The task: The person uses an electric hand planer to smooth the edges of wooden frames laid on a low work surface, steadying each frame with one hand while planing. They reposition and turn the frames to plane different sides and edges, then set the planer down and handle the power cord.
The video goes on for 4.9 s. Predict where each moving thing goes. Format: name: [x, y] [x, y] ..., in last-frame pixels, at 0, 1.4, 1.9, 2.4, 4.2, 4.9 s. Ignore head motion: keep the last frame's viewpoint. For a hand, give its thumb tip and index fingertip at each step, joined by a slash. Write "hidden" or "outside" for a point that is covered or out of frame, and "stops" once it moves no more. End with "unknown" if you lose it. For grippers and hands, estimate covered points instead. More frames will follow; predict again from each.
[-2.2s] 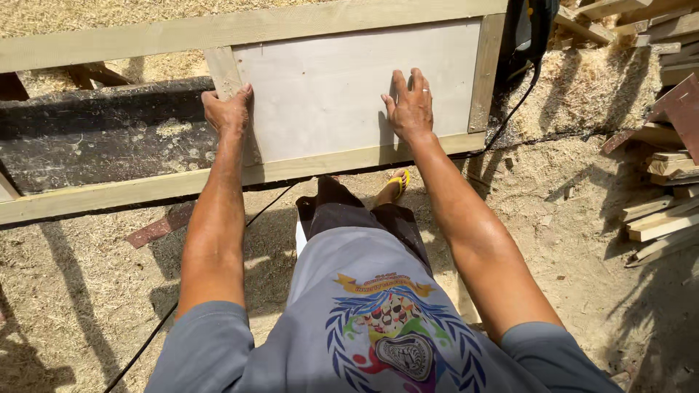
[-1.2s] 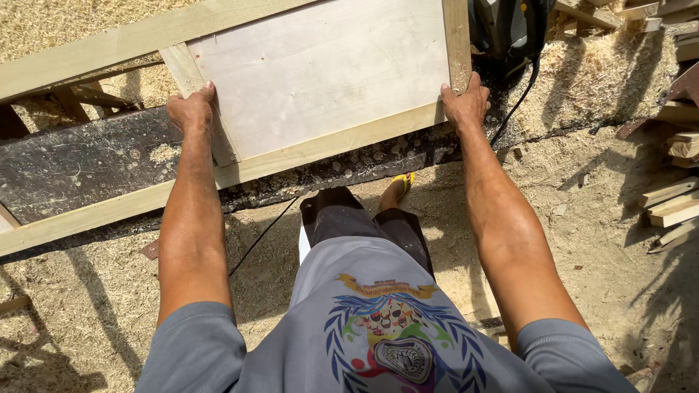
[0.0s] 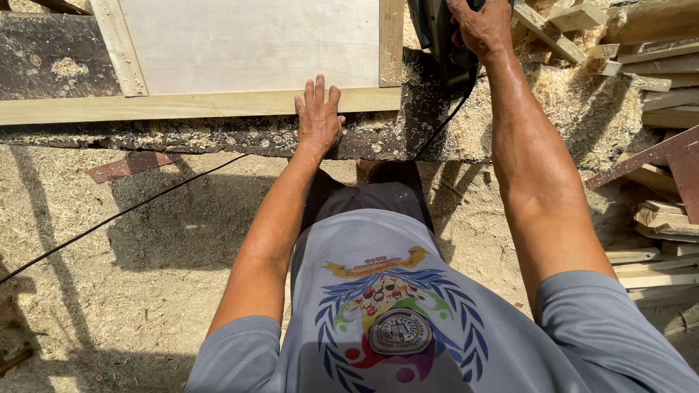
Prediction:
gray corded electric hand planer: [450, 27] [385, 107] outside outside [388, 10] [388, 77]
left hand: [345, 118]/[336, 82] [356, 115]/[334, 56] stops
right hand: outside [396, 117]/[401, 117] outside outside [402, 17]/[404, 41] [402, 93]/[409, 95]

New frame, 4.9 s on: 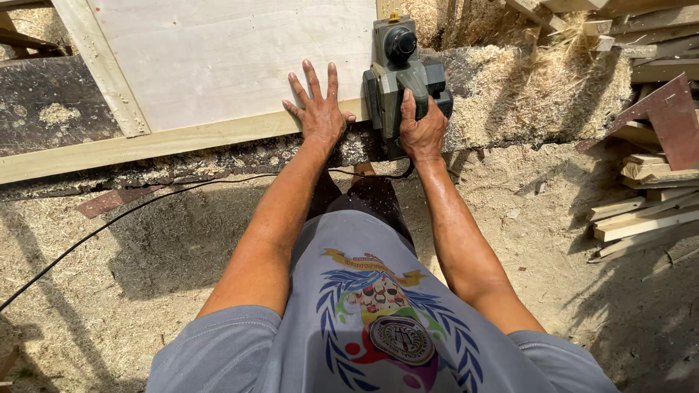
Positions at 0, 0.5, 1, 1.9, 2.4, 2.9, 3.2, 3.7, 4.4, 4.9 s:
gray corded electric hand planer: [403, 85] [398, 53] [391, 14] [403, 50] [403, 63] [402, 75] [408, 122] outside [412, 64] [423, 151]

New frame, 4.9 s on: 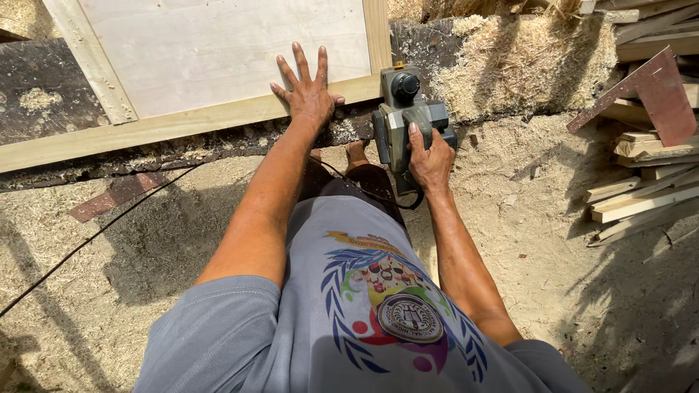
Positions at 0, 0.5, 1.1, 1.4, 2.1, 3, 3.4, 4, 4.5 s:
wooden door frame with white panel: [112, 51] [113, 54] [133, 87] [145, 101] [331, 92] stops
gray corded electric hand planer: [411, 122] [404, 142] [405, 174] [402, 186] [392, 135] [389, 67] [387, 32] [407, 115] [388, 130]
left hand: [346, 100]/[323, 43] [328, 122]/[327, 76] [316, 131]/[327, 107] [338, 124]/[319, 98] [345, 129]/[324, 72] [348, 136]/[329, 83] [349, 133]/[330, 79] [301, 124]/[274, 117] [305, 157]/[284, 156]
right hand: [413, 126]/[415, 136] [406, 148]/[409, 151] [405, 182]/[411, 180] [399, 195]/[404, 195] [391, 143]/[397, 145] unknown

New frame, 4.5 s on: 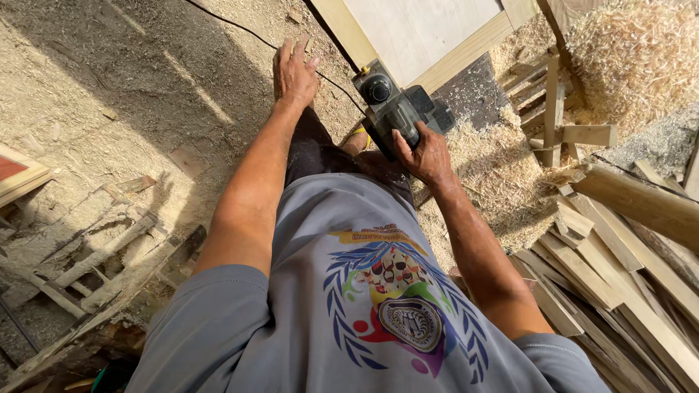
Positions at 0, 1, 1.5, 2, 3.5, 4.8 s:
gray corded electric hand planer: [401, 111] outside [413, 107] [416, 116] outside [425, 129]
left hand: [318, 56]/[303, 34] [260, 7]/outside [409, 87]/[382, 64] [362, 58]/[348, 65] outside [336, 70]/[347, 24]
right hand: [394, 133]/[409, 134] outside [402, 126]/[416, 125] [410, 137]/[424, 137] outside [421, 148]/[434, 144]

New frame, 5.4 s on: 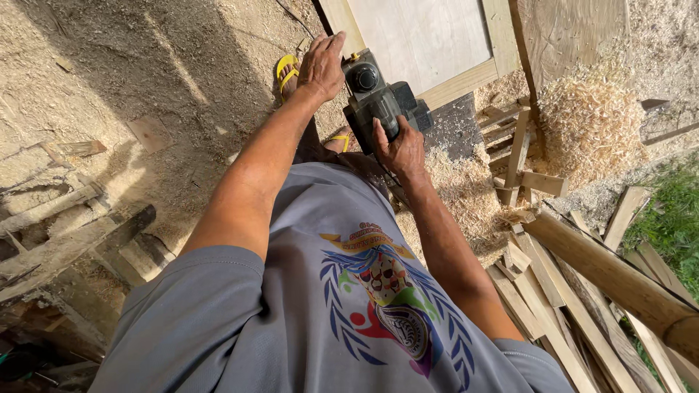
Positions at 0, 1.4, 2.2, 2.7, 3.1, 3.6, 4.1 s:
gray corded electric hand planer: [380, 107] [404, 141] [363, 56] outside outside outside outside
left hand: [333, 59]/[342, 24] [348, 50]/[344, 24] [314, 18]/outside outside outside outside outside
right hand: [375, 123]/[389, 128] [397, 160]/[409, 161] [357, 67]/[373, 78] outside outside outside outside

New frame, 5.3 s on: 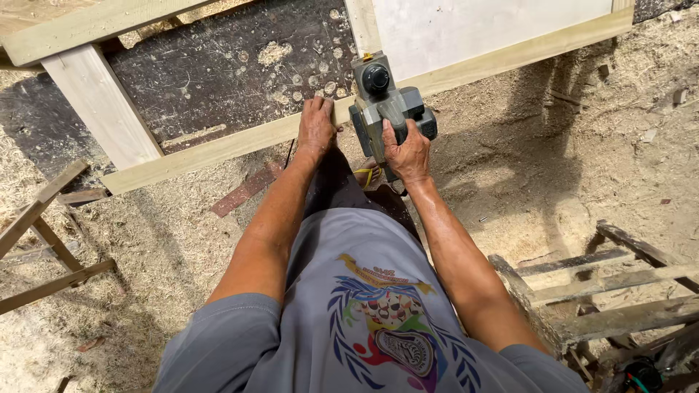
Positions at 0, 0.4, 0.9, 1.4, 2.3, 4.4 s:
gray corded electric hand planer: [388, 112] [369, 18] outside [393, 121] outside hidden
right hand: [384, 123]/[397, 126] [367, 20]/[383, 28] outside [393, 130]/[405, 133] outside unknown

